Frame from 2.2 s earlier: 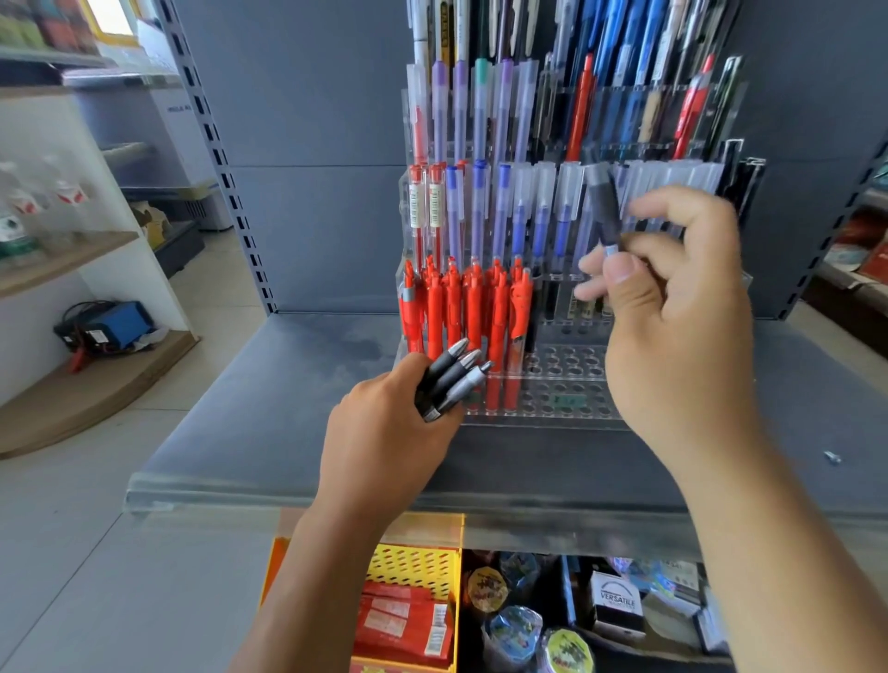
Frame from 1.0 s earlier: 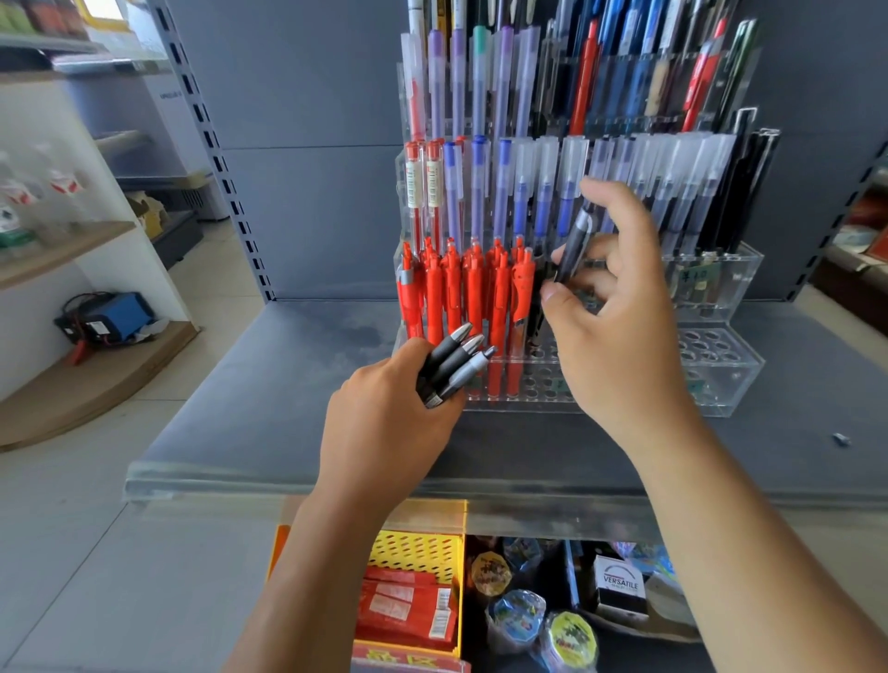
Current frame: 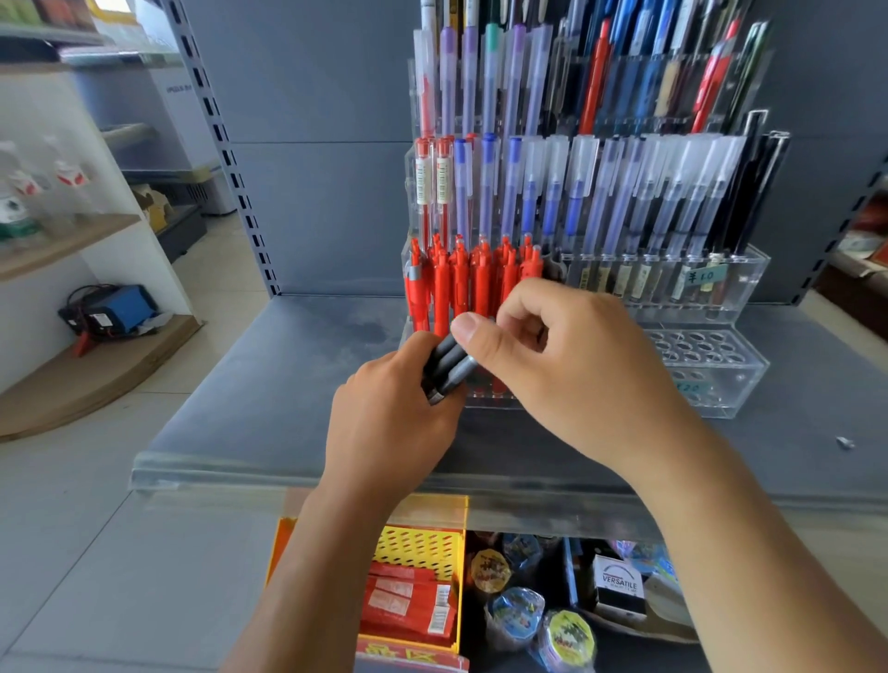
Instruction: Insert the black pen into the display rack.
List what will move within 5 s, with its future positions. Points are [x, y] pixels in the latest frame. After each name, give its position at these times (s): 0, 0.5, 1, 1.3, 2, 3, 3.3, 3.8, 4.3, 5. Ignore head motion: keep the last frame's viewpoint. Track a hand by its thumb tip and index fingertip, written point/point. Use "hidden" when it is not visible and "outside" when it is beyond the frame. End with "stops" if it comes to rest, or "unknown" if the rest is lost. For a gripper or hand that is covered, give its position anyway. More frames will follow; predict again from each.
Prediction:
black pen with gray grip: [455, 372] [474, 347] [595, 267] [625, 269] [578, 282] hidden hidden hidden hidden [553, 310]
black retractable pen: hidden hidden hidden hidden hidden [448, 366] [452, 361] [463, 354] [465, 340] [569, 247]
left hand: [466, 374]/[451, 364] [464, 372]/[443, 374] [459, 364]/[443, 373] [462, 365]/[444, 374] [458, 364]/[441, 377] [472, 373]/[458, 352] [472, 370]/[459, 356] [465, 368]/[456, 367] [467, 363]/[456, 367] [468, 369]/[452, 383]
right hand: [462, 314]/[504, 355] [477, 341]/[480, 363] [640, 216]/[627, 216] [661, 227]/[656, 191] [580, 262]/[611, 187] [459, 368]/[443, 346] [464, 360]/[451, 342] [500, 327]/[494, 324] [482, 352]/[446, 327] [581, 253]/[577, 238]

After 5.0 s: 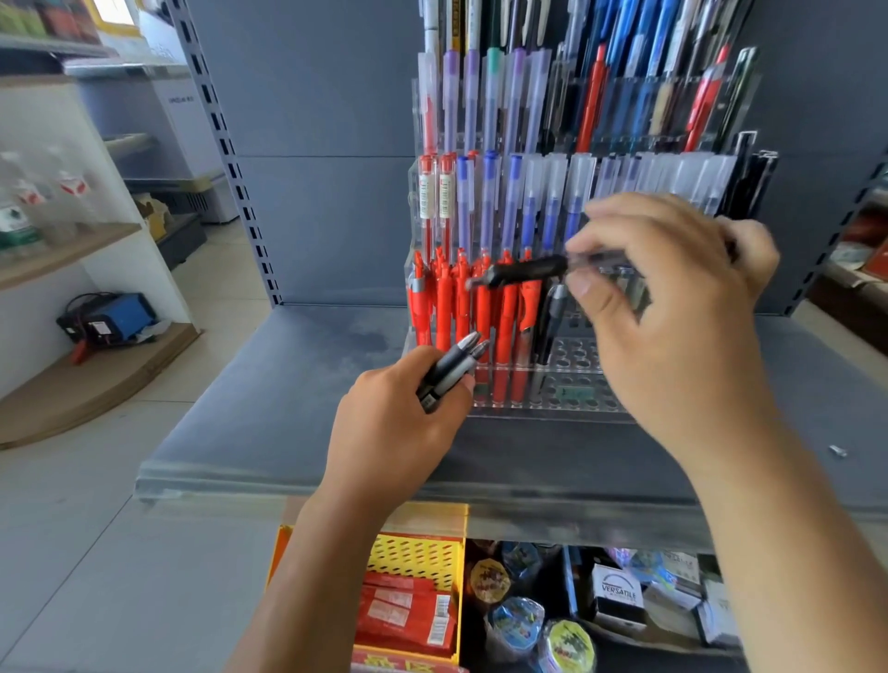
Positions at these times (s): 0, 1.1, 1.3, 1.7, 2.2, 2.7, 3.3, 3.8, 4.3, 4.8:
black retractable pen: [569, 265] [636, 258] [626, 264] [614, 268] [596, 276] [578, 297] stops
black retractable pen: hidden hidden hidden hidden hidden hidden hidden [458, 377] [477, 362] [456, 376]
bunch of black pens: [447, 373] [449, 375] [449, 374] [449, 375] [449, 376] [451, 376] [453, 376] [443, 393] [449, 391] [441, 392]
left hand: [469, 379]/[454, 393] [468, 379]/[447, 398] [469, 380]/[450, 396] [469, 380]/[452, 394] [469, 380]/[454, 394] [469, 379]/[452, 395] [473, 380]/[456, 396] [476, 389]/[460, 388] [488, 386]/[452, 407] [476, 390]/[449, 403]
right hand: [579, 267]/[575, 253] [593, 280]/[686, 168] [583, 290]/[669, 191] [570, 297]/[657, 186] [576, 287]/[621, 198] [579, 289]/[591, 201] [568, 270]/[550, 235] [453, 368]/[447, 352] [485, 346]/[485, 329] [467, 367]/[468, 373]

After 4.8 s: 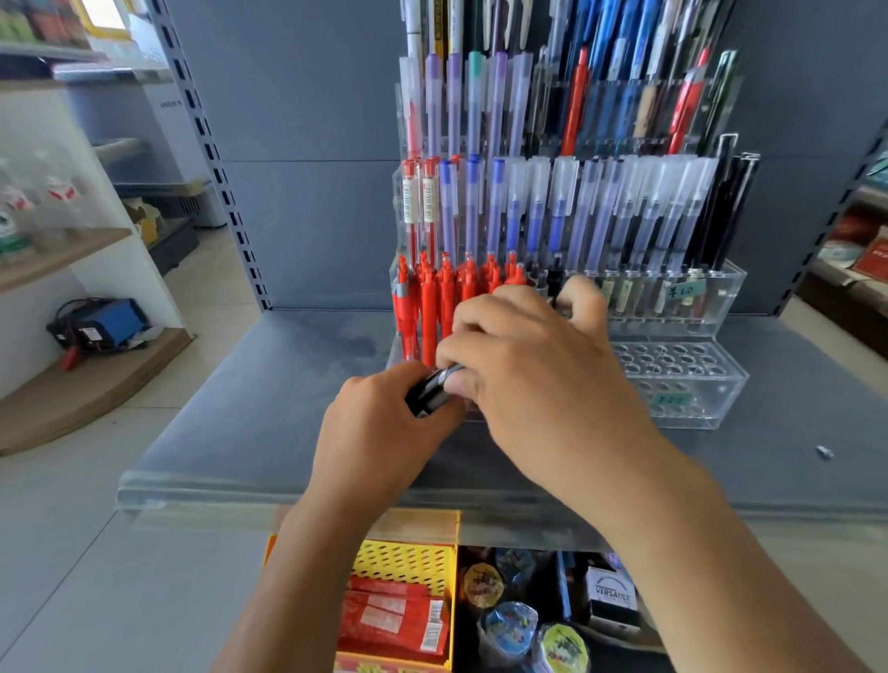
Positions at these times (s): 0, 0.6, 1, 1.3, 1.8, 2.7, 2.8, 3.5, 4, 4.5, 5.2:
black retractable pen: [441, 382] [667, 210] [605, 274] [596, 271] [593, 278] [566, 302] stops
black pen with gray grip: hidden hidden hidden hidden hidden hidden hidden [449, 372] [589, 241] [677, 200] [605, 279]
left hand: [462, 395]/[437, 409] [463, 383]/[426, 417] [463, 383]/[430, 415] [463, 383]/[428, 416] [467, 382]/[435, 413] [449, 385]/[437, 411] [439, 389]/[438, 410] [451, 378]/[438, 392] [444, 362]/[416, 412] [441, 360]/[406, 414] [444, 361]/[408, 413]
right hand: [452, 372]/[454, 378] [661, 222]/[720, 105] [585, 276]/[634, 175] [576, 276]/[638, 177] [581, 281]/[634, 178] [462, 364]/[439, 356] [444, 387]/[416, 376] [467, 370]/[451, 361] [590, 234]/[564, 236] [682, 223]/[695, 161] [587, 283]/[658, 158]

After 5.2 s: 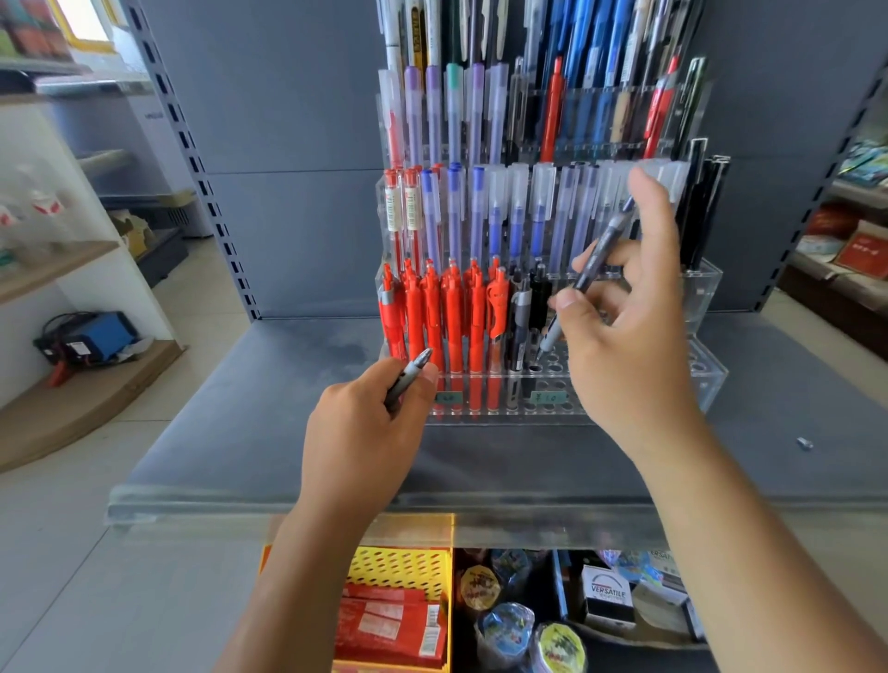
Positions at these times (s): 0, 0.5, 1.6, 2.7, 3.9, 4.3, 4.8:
black pen with gray grip: [584, 282] [534, 327] stops
black pen with gray tip: [407, 379] [409, 379] [457, 376] [609, 261] [553, 321] stops
left hand: [430, 366]/[395, 419] [431, 368]/[404, 416] [453, 393]/[430, 419] [433, 381]/[399, 431] [435, 378]/[399, 431] [437, 374]/[408, 427] [488, 406]/[443, 470]
right hand: [567, 286]/[628, 164] [545, 329]/[528, 264] [485, 341]/[483, 354] [597, 278]/[656, 186] [585, 311]/[552, 252] [592, 310]/[572, 243] [611, 393]/[584, 341]

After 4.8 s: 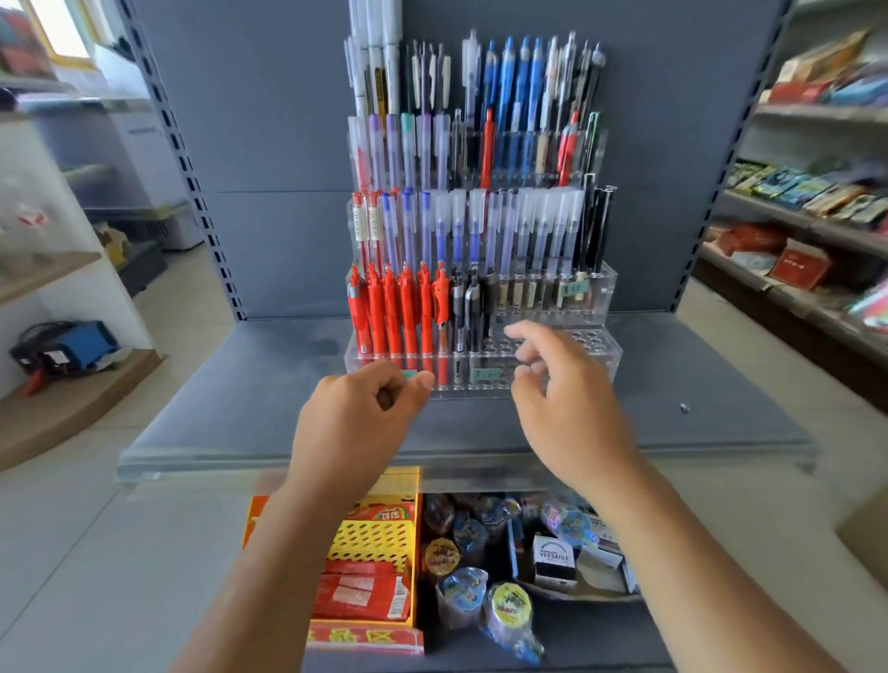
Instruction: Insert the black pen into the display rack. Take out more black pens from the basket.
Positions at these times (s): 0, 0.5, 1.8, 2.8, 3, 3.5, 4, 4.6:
left hand: [428, 370]/[393, 418] [456, 558]/[422, 572] outside outside outside outside outside outside/[402, 658]
right hand: [523, 362]/[502, 323] [485, 585]/[452, 561] outside outside outside outside outside [564, 639]/[560, 667]

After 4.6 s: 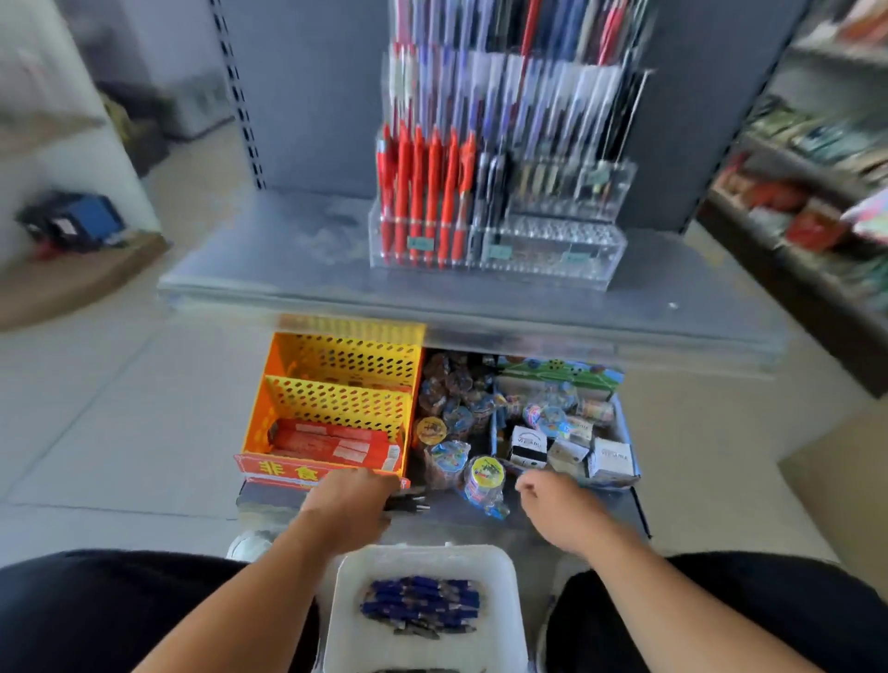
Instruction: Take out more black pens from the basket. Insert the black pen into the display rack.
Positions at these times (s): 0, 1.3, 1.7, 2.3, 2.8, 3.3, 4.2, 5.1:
black retractable pen: hidden hidden [446, 214] [445, 218] [454, 212] [449, 220] [561, 159] [507, 196]
bunch of black pens: [402, 502] [448, 227] [438, 220] [433, 231] [416, 235] [421, 238] [427, 234] [429, 236]
left hand: [387, 503]/[393, 491] [454, 229]/[433, 239] [454, 230]/[435, 237] [446, 242]/[416, 245] [429, 244]/[403, 248] [433, 246]/[414, 249] stops
right hand: [530, 489]/[523, 508] [513, 226]/[494, 218] [468, 192]/[456, 173] [462, 182]/[459, 188] [486, 180]/[481, 175] [461, 210]/[451, 205] [549, 161]/[600, 85] [514, 181]/[524, 114]

